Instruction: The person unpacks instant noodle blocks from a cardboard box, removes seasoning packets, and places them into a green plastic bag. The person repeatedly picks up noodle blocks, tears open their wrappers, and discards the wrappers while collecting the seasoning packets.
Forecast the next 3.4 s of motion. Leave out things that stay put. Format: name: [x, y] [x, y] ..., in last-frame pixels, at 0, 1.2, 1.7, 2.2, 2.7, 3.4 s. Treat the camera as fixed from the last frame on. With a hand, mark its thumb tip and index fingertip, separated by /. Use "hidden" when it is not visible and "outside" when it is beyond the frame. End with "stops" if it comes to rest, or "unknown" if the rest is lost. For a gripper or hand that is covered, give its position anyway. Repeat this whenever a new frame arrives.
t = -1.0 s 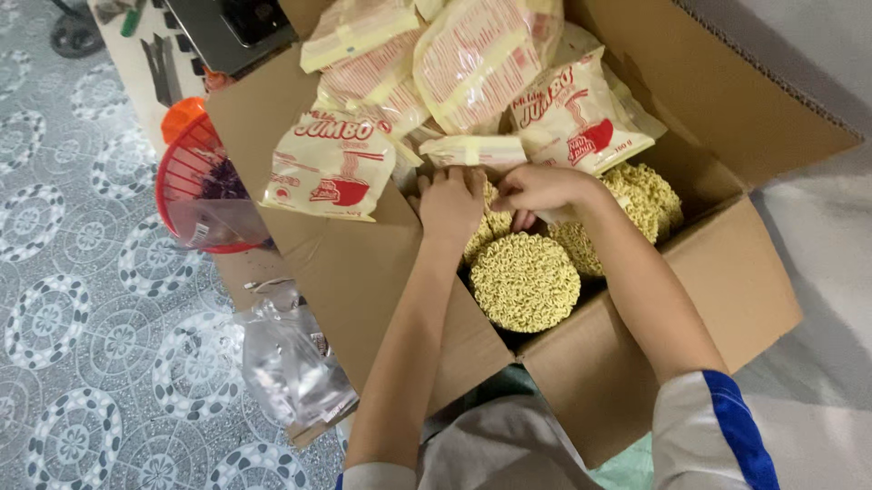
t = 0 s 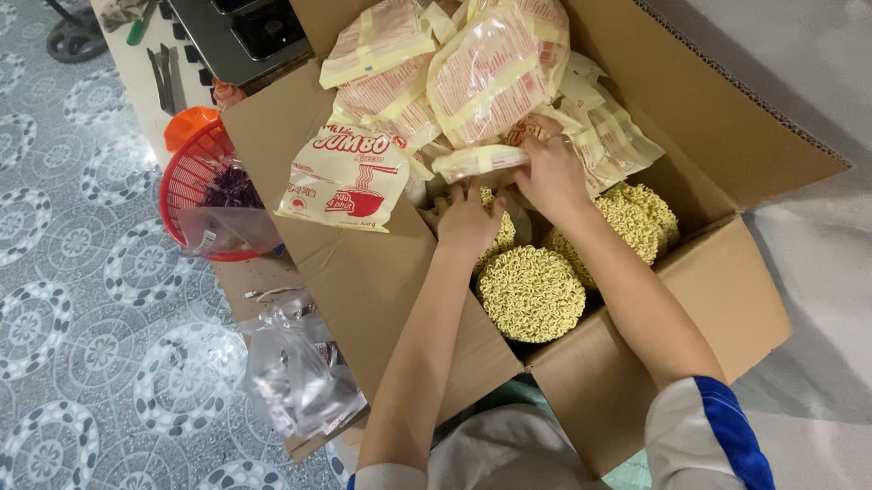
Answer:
yellow JUMBO noodle wrapper: [534, 133] [654, 200] [654, 200] [643, 215] [631, 209] [531, 136]
yellow noodle wrapper with red print: [480, 162] [540, 19] [514, 102] [514, 102] [514, 102] hidden
yellow noodle wrapper with red text: [484, 76] [484, 76] [479, 115] [478, 148] stops
left hand: [501, 201]/[473, 172] [505, 206]/[477, 166] [506, 204]/[475, 165] [505, 210]/[468, 189] [506, 209]/[470, 192] [506, 204]/[468, 184]
right hand: [517, 176]/[523, 139] outside [510, 95]/[502, 76] [641, 202]/[684, 205] [634, 261]/[681, 247] [619, 146]/[589, 99]

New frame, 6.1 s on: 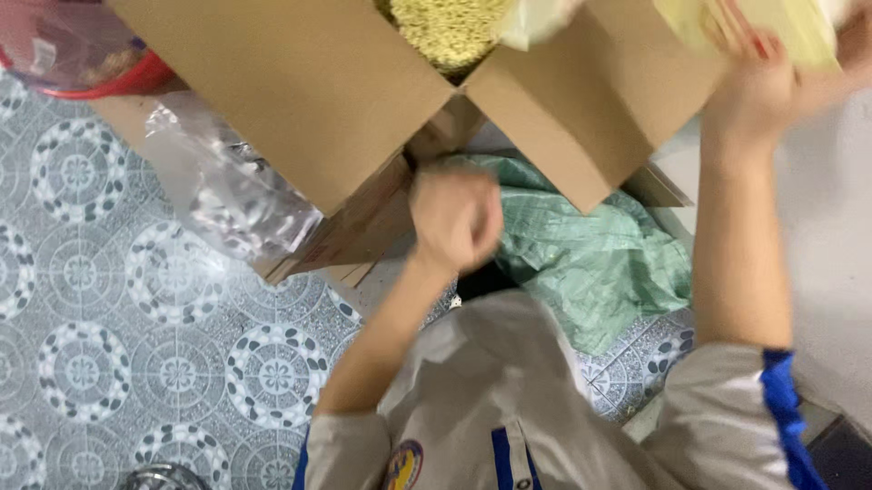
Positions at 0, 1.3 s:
yellow JUMBO noodle wrapper: [749, 27] [536, 228]
left hand: [495, 188]/[485, 183] [499, 278]/[504, 278]
right hand: [801, 52]/outside [512, 231]/[519, 227]

